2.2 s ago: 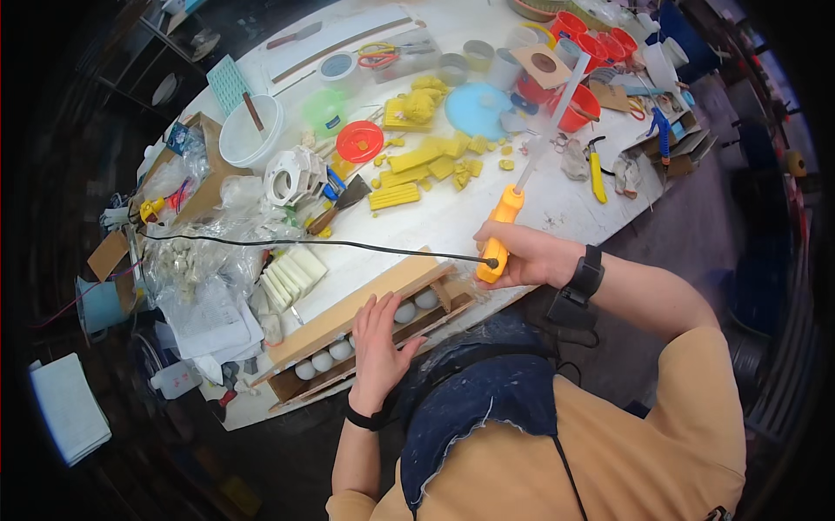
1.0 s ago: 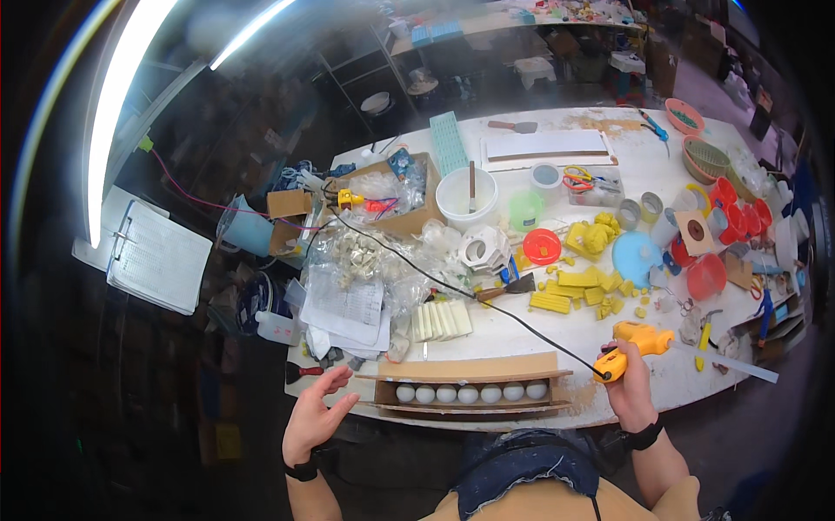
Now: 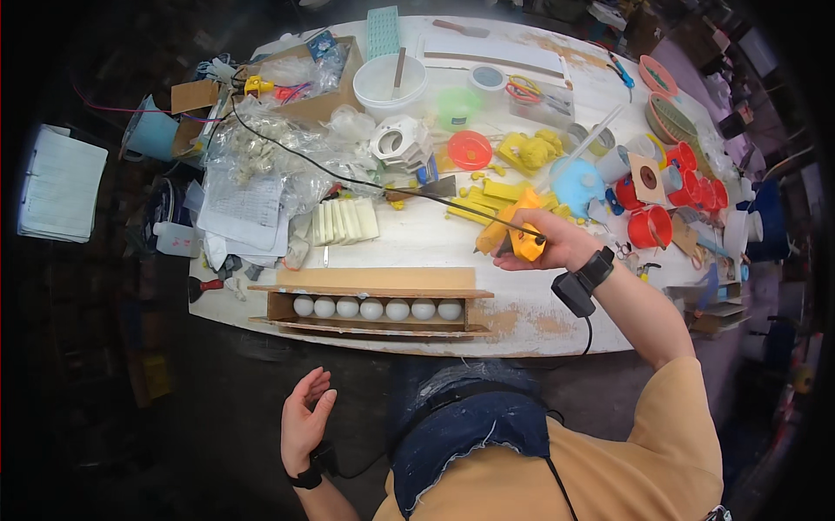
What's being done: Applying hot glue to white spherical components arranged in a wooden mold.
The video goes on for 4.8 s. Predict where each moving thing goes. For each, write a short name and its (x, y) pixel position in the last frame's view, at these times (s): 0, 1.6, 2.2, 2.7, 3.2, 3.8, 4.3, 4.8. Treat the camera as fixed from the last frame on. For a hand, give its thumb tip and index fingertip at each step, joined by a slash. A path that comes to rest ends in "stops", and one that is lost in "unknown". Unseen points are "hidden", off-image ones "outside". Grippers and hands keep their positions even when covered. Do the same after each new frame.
yellow hot glue gun: (519, 221) (489, 249) (469, 249) (470, 240) (477, 248) (468, 254) (458, 255) (432, 253)
right hand: (510, 219)/(498, 232) (484, 254)/(484, 258) (460, 250)/(463, 264) (462, 242)/(464, 253) (469, 240)/(468, 257) (461, 244)/(461, 262) (452, 247)/(452, 264) (424, 247)/(430, 261)

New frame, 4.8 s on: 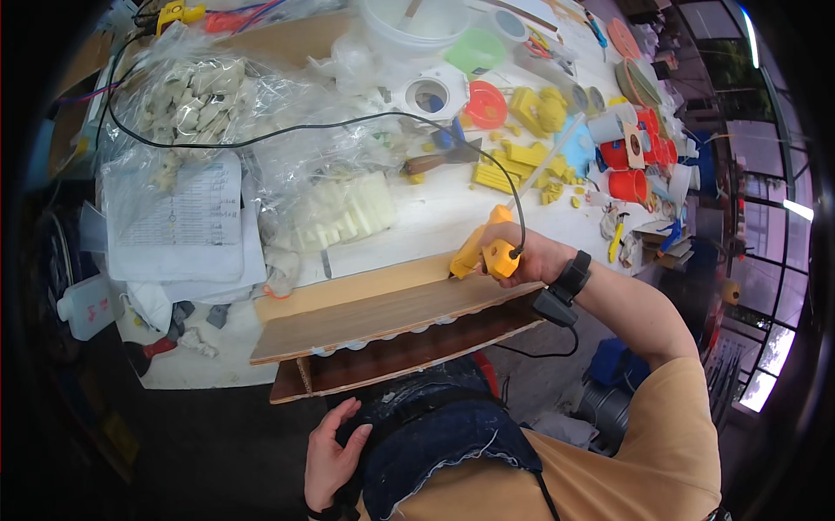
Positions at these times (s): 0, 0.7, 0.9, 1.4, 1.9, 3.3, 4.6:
yellow hot glue gun: (485, 241) (458, 246) (467, 242) (448, 249) (414, 257) (437, 253) (333, 278)
right hand: (481, 237)/(477, 248) (455, 246)/(450, 253) (465, 239)/(456, 249) (443, 253)/(440, 256) (416, 296)/(410, 268) (431, 260)/(429, 262) (325, 287)/(329, 287)

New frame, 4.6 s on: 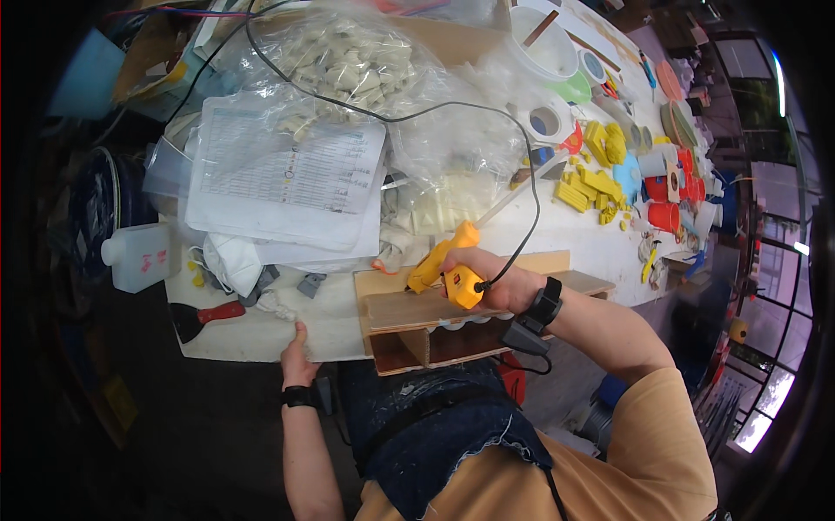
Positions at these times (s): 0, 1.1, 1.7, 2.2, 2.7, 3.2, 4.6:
yellow hot glue gun: (447, 260) (424, 265) (418, 263) (415, 264) (501, 255) (567, 248) (653, 309)
left hand: (296, 321)/(310, 321) (301, 321)/(312, 325) (301, 321)/(313, 328) (301, 320)/(312, 328) (295, 320)/(307, 324) (282, 317)/(296, 325) (376, 312)/(364, 264)
right hand: (446, 266)/(437, 269) (422, 267)/(415, 275) (415, 263)/(397, 272) (410, 267)/(400, 274) (497, 250)/(491, 256) (562, 241)/(560, 247) (649, 302)/(639, 295)

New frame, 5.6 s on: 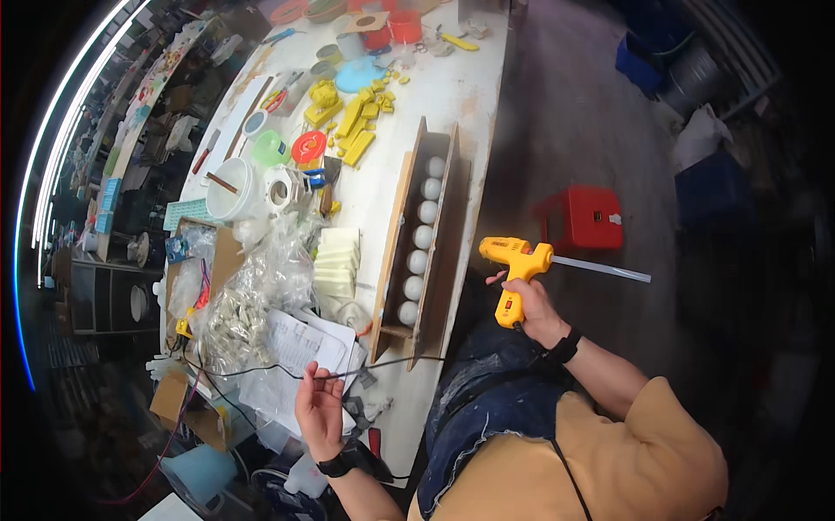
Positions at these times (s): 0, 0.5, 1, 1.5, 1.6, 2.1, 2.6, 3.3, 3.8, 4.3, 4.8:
yellow hot glue gun: (518, 266) (481, 347) (469, 366) (468, 365) (468, 365) (469, 356) (468, 363) (469, 348) (469, 336) (471, 337) (470, 330)
left hand: (302, 376)/(313, 362) (336, 421)/(343, 415) (344, 414)/(350, 409) (344, 416)/(351, 411) unknown
right hand: (506, 285)/(501, 275) (472, 375)/(463, 359) (460, 390)/(456, 382) (457, 386)/(454, 382) (456, 386)/(453, 382) (454, 378)/(453, 372) (457, 385)/(453, 378) (455, 371)/(453, 365) (454, 357)/(453, 351) (455, 356)/(452, 348) (454, 349)/(452, 346)

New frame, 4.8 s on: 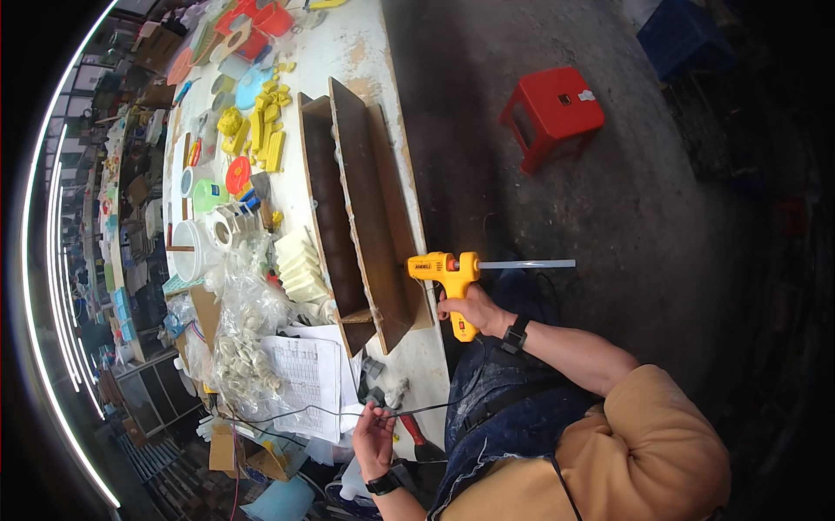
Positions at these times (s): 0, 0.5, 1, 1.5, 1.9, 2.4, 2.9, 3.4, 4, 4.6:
yellow hot glue gun: (451, 277) (447, 257) (447, 245) (443, 246) (442, 239) (439, 226) (439, 217) (439, 224) (433, 212) (426, 188)
right hand: (441, 305)/(439, 301) (434, 285)/(434, 281) (434, 272)/(432, 267) (430, 272)/(428, 268) (427, 265)/(428, 263) (424, 250)/(425, 251) (424, 244)/(421, 237) (422, 256)/(419, 246) (416, 236)/(417, 234) (407, 210)/(408, 212)

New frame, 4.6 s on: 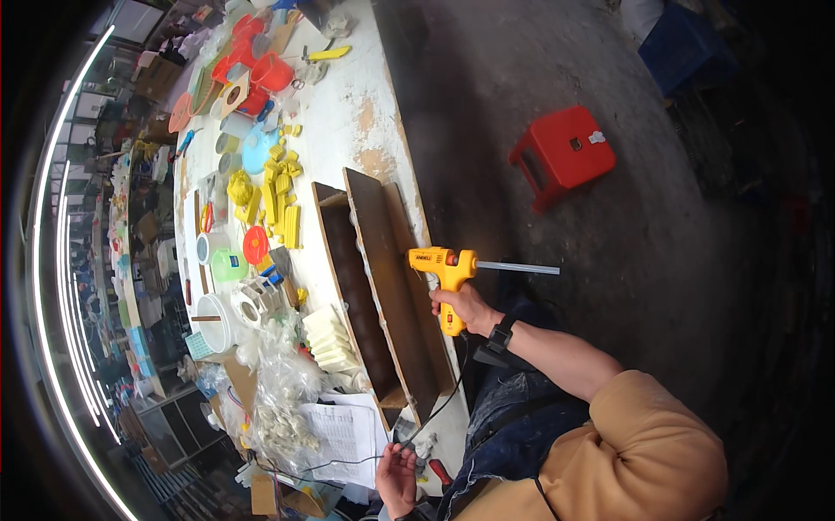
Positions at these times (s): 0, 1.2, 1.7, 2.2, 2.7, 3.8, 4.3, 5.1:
yellow hot glue gun: (447, 271) (440, 246) (436, 232) (432, 226) (426, 212) (444, 229) (467, 302) (476, 348)
left hand: (384, 451)/(391, 445) (377, 443)/(381, 434) (371, 442)/(376, 430) (369, 440)/(376, 428) (361, 429)/(364, 418) (379, 431)/(387, 416) (399, 453)/(412, 446) unknown
right hand: (431, 294)/(432, 293) (424, 268)/(425, 267) (418, 252)/(420, 252) (416, 245)/(416, 245) (409, 230)/(410, 231) (433, 246)/(433, 243) (465, 319)/(464, 317) (473, 365)/(470, 361)

